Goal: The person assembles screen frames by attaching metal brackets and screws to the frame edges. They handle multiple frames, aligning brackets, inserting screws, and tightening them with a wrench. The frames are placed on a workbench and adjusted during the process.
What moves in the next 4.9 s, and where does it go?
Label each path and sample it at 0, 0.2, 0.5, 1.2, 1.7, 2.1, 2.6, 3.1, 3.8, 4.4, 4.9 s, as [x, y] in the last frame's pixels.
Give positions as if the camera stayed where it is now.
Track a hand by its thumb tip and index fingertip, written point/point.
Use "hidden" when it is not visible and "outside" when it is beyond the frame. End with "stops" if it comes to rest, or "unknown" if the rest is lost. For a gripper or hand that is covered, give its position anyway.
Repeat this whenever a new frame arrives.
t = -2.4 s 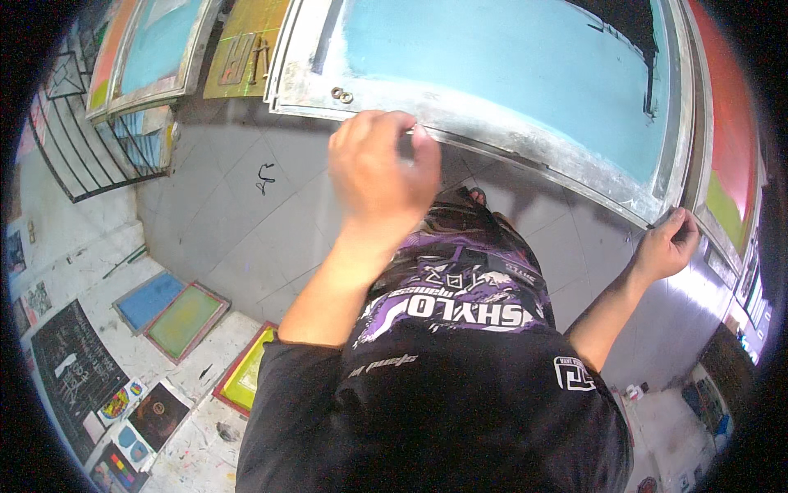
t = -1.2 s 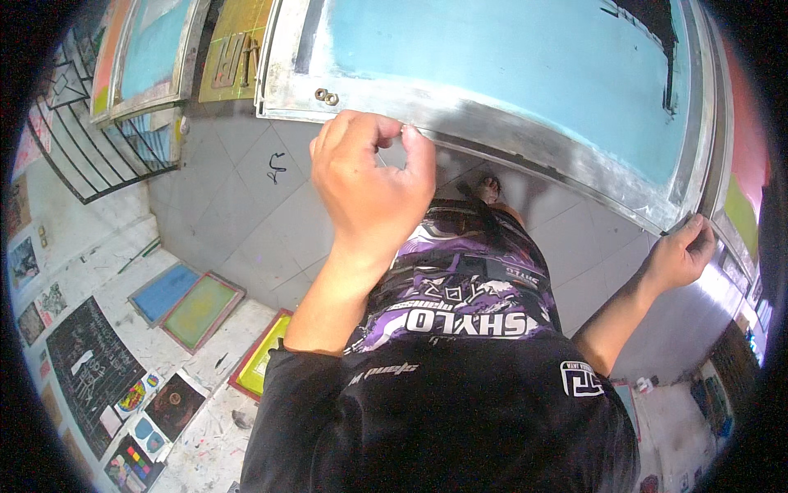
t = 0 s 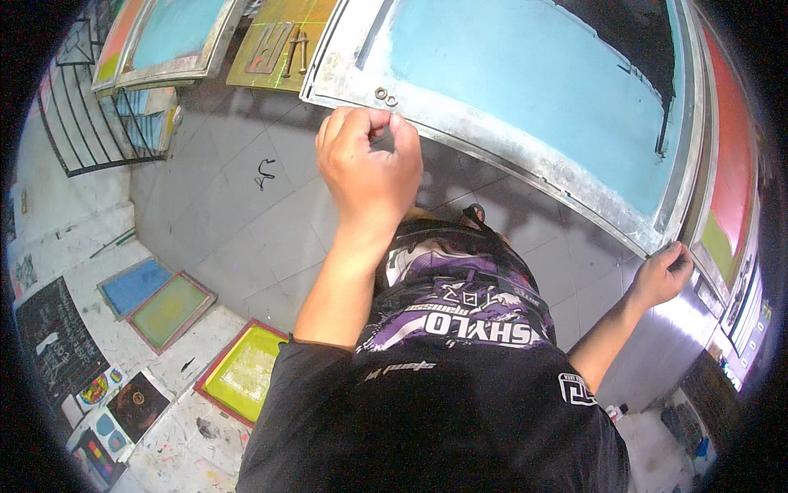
short metal bolt: hidden hidden hidden hidden hidden hidden [480, 61] [461, 80] [431, 79] [382, 70] [365, 70]
short metal bolt: [390, 118] [359, 110] [316, 101] [308, 92] [310, 92] [323, 92] hidden hidden hidden hidden hidden
small metal hex nut: [382, 92] [382, 92] [382, 92] [382, 92] [382, 92] [382, 92] [382, 92] [383, 85] [384, 73] [379, 78] [354, 74]
left hand: [398, 123]/[390, 129] [342, 107]/[338, 116] [318, 104]/[314, 107] [311, 95]/[306, 93] [320, 97]/[310, 92] [337, 102]/[310, 76] [341, 91]/[323, 80] [395, 123]/[396, 87] [378, 89]/[379, 63] [370, 95]/[373, 72] [351, 88]/[354, 71]
right hand: [677, 242]/[679, 244] [678, 243]/[680, 245] [679, 246]/[680, 248] [679, 246]/[680, 250] [679, 247]/[681, 250] [693, 171]/[688, 159] [471, 67]/[467, 53] [458, 97]/[453, 73] [447, 93]/[434, 64] [407, 76]/[379, 54] [381, 76]/[370, 61]

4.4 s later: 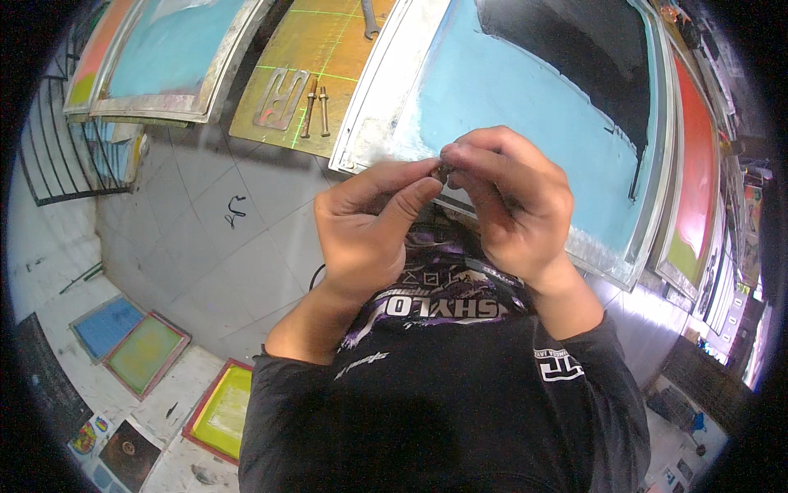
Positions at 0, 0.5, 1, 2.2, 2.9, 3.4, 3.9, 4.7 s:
short metal bolt: [447, 168] [431, 162] [428, 161] [411, 152] [397, 166] [387, 159] [376, 163] [373, 163]
small metal hex nut: [440, 173] [415, 166] [412, 170] [385, 168] [376, 174] [365, 170] [350, 176] [340, 177]
left hand: [430, 187]/[432, 164] [413, 179]/[412, 160] [415, 180]/[415, 164] [380, 181]/[380, 157] [370, 188]/[374, 167] [359, 180]/[370, 162] [350, 181]/[349, 165] [334, 185]/[342, 161]
right hand: [465, 174]/[450, 156] [441, 170]/[435, 157] [436, 174]/[426, 156] [409, 167]/[405, 155] [426, 179]/[384, 169] [379, 177]/[386, 171] [350, 167]/[377, 178] [367, 177]/[345, 161]

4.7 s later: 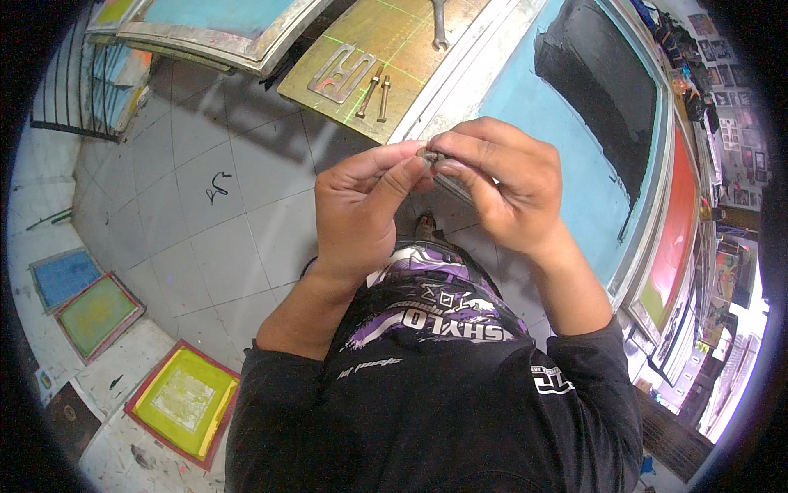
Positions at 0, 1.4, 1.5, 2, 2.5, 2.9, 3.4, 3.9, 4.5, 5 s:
short metal bolt: [437, 157] [351, 62] stops
short metal bolt: hidden [408, 154] [408, 154] [402, 153] hidden hidden hidden hidden hidden [438, 171]
small metal hex nut: [428, 157] [348, 60] stops
small metal hex nut: hidden [467, 180] [467, 180] [405, 151] hidden hidden hidden hidden hidden [438, 170]
left hand: [417, 163]/[424, 144] [392, 147]/[380, 117] [435, 173]/[419, 122] [425, 183]/[397, 122] [447, 189]/[416, 134] [450, 191]/[413, 130] [446, 186]/[412, 129] [429, 187]/[392, 141] [398, 167]/[379, 130] [426, 175]/[394, 131]
right hand: [450, 164]/[440, 143] [498, 198]/[504, 169] [488, 202]/[488, 172] [435, 175]/[417, 145] [437, 163]/[419, 141] [443, 175]/[426, 149] [440, 175]/[427, 150] [412, 185]/[395, 156] [413, 174]/[406, 160] [465, 188]/[444, 169]

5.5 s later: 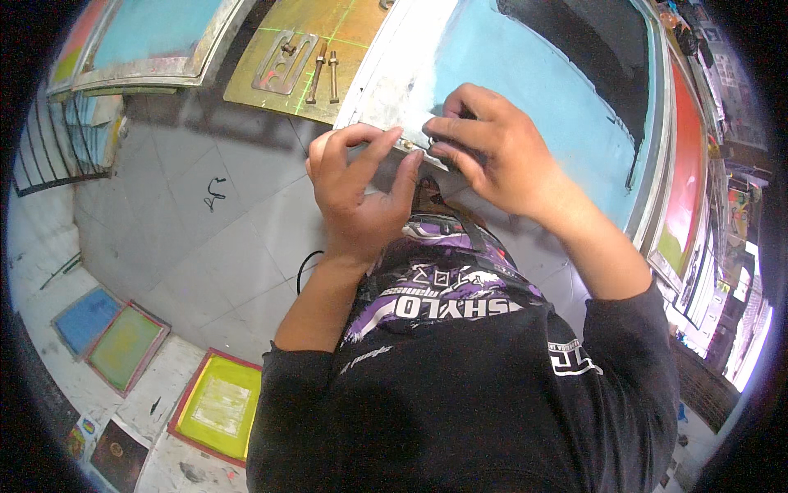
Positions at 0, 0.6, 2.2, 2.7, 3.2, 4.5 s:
short metal bolt: [405, 144] [411, 146] [409, 160] [395, 147] [384, 149] [417, 159]
small metal hex nut: [405, 142] [411, 144] [410, 159] [399, 147] [389, 148] [420, 159]
left hand: [411, 160]/[398, 135] [409, 156]/[408, 145] [406, 159]/[404, 163] [396, 144]/[390, 146] [386, 145]/[380, 146] [418, 157]/[413, 162]
right hand: [450, 153]/[439, 133] [453, 158]/[448, 135] [606, 209]/[616, 195] [634, 242]/[634, 236] stops

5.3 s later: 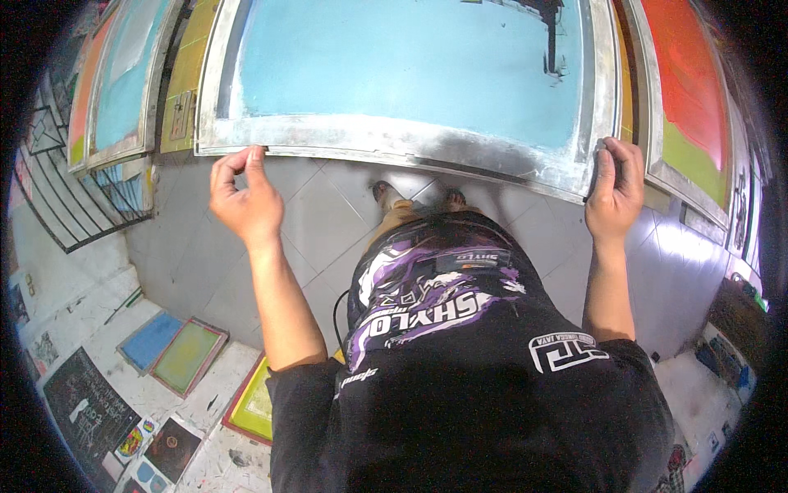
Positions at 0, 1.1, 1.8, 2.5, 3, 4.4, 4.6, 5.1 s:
short metal bolt: [265, 149] [275, 145] [294, 144] [404, 156] [393, 153] [481, 169] [476, 166] [483, 169]
small metal hex nut: [265, 148] [275, 144] [294, 143] [404, 155] [393, 152] [481, 168] [477, 165] [483, 168]
left hand: [255, 148]/[255, 151] [264, 144]/[259, 148] [283, 145]/[281, 150] [393, 155]/[387, 167] [383, 155]/[380, 161] [474, 175]/[479, 170] [453, 174]/[477, 163] [445, 174]/[479, 162]

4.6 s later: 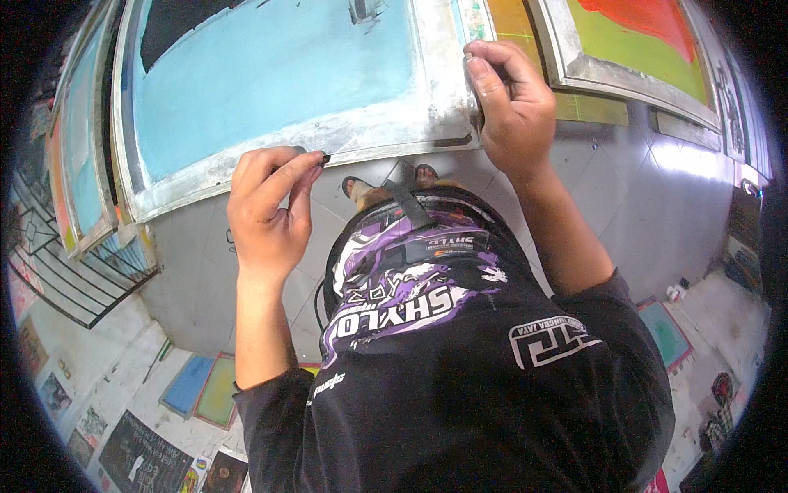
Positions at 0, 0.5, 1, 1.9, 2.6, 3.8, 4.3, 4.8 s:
short metal bolt: [325, 158] [333, 158] [370, 158] hidden [480, 94] [221, 252] [149, 263] [131, 236]
small metal hex nut: [325, 157] [333, 157] [370, 157] hidden [479, 90] [220, 254] [149, 264] [131, 236]
left hand: [307, 175]/[316, 156] [297, 179]/[320, 153] [319, 174]/[359, 153] [479, 141]/[505, 146] [456, 76]/[467, 71] [212, 269]/[213, 263] [151, 276]/[150, 271] [141, 259]/[143, 254]
right hand: [469, 64]/[467, 54] [470, 66]/[468, 57] [530, 71]/[526, 59] [557, 70]/[550, 59] [539, 112]/[519, 78] [233, 249]/[212, 244] [155, 263]/[149, 260] [125, 254]/[137, 249]

